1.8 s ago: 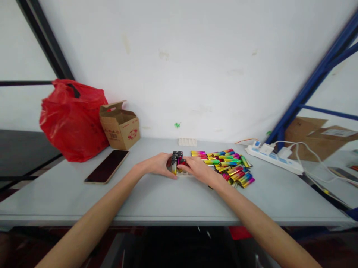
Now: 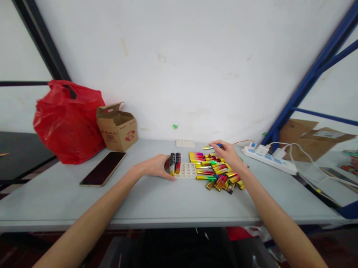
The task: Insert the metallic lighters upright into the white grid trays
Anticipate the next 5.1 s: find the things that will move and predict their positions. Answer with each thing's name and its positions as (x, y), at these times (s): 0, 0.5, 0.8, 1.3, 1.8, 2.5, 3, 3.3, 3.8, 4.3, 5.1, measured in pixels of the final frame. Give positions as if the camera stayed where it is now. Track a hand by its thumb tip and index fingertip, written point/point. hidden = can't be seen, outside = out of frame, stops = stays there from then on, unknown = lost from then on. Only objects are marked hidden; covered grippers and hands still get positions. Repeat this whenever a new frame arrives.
blue and gold lighter: (213, 147) (191, 158) (191, 158) (193, 161) (188, 161) (179, 168) (176, 170) stops
green and gold lighter: hidden hidden hidden hidden hidden hidden hidden (232, 160) (211, 140) (197, 153) (194, 157)
right hand: (210, 145)/(208, 146) (191, 152)/(187, 158) (188, 151)/(188, 162) (190, 151)/(193, 165) (186, 154)/(182, 162) (175, 172)/(180, 170) (216, 157)/(214, 157) (229, 162)/(226, 160) (210, 140)/(209, 142) (192, 149)/(194, 156) (192, 149)/(188, 157)

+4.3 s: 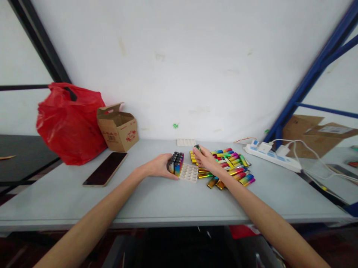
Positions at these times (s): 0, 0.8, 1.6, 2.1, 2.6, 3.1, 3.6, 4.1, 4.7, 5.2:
green and gold lighter: (198, 152) (194, 157) (186, 160) (185, 160) (185, 160) (185, 160) (185, 160) (185, 160) (185, 160) hidden
red and gold lighter: hidden hidden hidden (198, 161) (200, 157) (201, 148) (201, 151) (201, 154) (188, 162) (183, 161)
right hand: (193, 148)/(195, 155) (193, 148)/(189, 156) (185, 162)/(187, 161) (200, 157)/(197, 155) (199, 159)/(199, 159) (203, 146)/(203, 148) (195, 148)/(198, 155) (194, 151)/(199, 159) (184, 163)/(191, 167) (197, 152)/(194, 152)

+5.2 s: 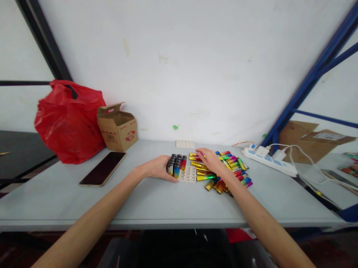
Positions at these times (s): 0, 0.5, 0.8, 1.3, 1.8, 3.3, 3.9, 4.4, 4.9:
magenta and gold lighter: (196, 158) (199, 157) (202, 151) (200, 154) (200, 156) (182, 164) stops
red and gold lighter: hidden hidden hidden hidden hidden (194, 159) (198, 155) stops
right hand: (196, 154)/(193, 154) (196, 160)/(196, 157) (198, 151)/(196, 154) (199, 147)/(196, 154) (197, 146)/(199, 160) (191, 155)/(192, 160) (198, 155)/(197, 157) (200, 146)/(200, 152) (194, 152)/(201, 161)

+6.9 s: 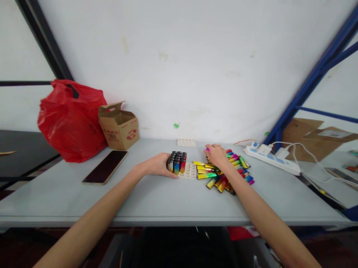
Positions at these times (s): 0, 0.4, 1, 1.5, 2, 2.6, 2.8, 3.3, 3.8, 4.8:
magenta and gold lighter: (208, 150) (204, 147) (206, 148) (204, 152) (194, 163) (180, 169) stops
green and gold lighter: hidden hidden hidden hidden hidden hidden hidden (211, 165) (206, 153) (201, 156)
right hand: (205, 150)/(206, 147) (205, 148)/(202, 143) (199, 144)/(203, 153) (197, 149)/(200, 157) (186, 163)/(193, 170) (195, 157)/(195, 161) (206, 160)/(202, 158) (207, 170)/(207, 166) (200, 151)/(201, 152) (194, 152)/(199, 161)

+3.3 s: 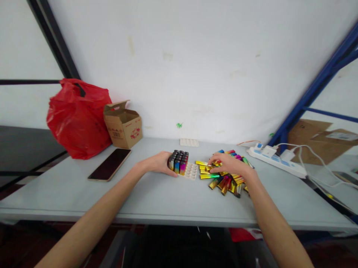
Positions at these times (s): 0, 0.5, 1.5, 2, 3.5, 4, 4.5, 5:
green and gold lighter: (213, 165) (208, 153) (204, 155) (194, 158) (190, 159) stops
silver and gold lighter: (202, 163) (202, 163) hidden hidden (206, 150) (207, 152) (206, 153) (197, 161)
right hand: (209, 170)/(209, 166) (202, 150)/(203, 152) (196, 151)/(201, 161) (192, 155)/(196, 162) (204, 150)/(203, 149) (203, 146)/(202, 153) (201, 150)/(206, 160) (194, 156)/(199, 164)

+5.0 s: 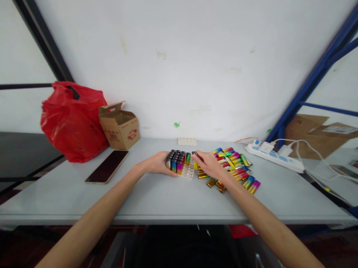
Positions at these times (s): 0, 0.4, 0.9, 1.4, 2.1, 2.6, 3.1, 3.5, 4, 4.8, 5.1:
silver and gold lighter: (195, 160) (190, 161) (188, 162) (188, 162) (188, 162) (188, 162) (188, 162) (188, 162) hidden hidden hidden
silver and gold lighter: hidden hidden (203, 166) (204, 153) (205, 151) (206, 151) (203, 152) (199, 153) (190, 163) stops
metallic gold lighter: hidden hidden hidden hidden hidden hidden hidden hidden hidden (222, 154) (220, 147)
right hand: (192, 156)/(197, 163) (188, 163)/(191, 165) (198, 160)/(197, 162) (202, 156)/(201, 155) (201, 147)/(200, 152) (200, 148)/(207, 158) (198, 151)/(204, 160) (197, 151)/(198, 157) (188, 163)/(193, 167) (224, 155)/(220, 152) (219, 149)/(217, 149)

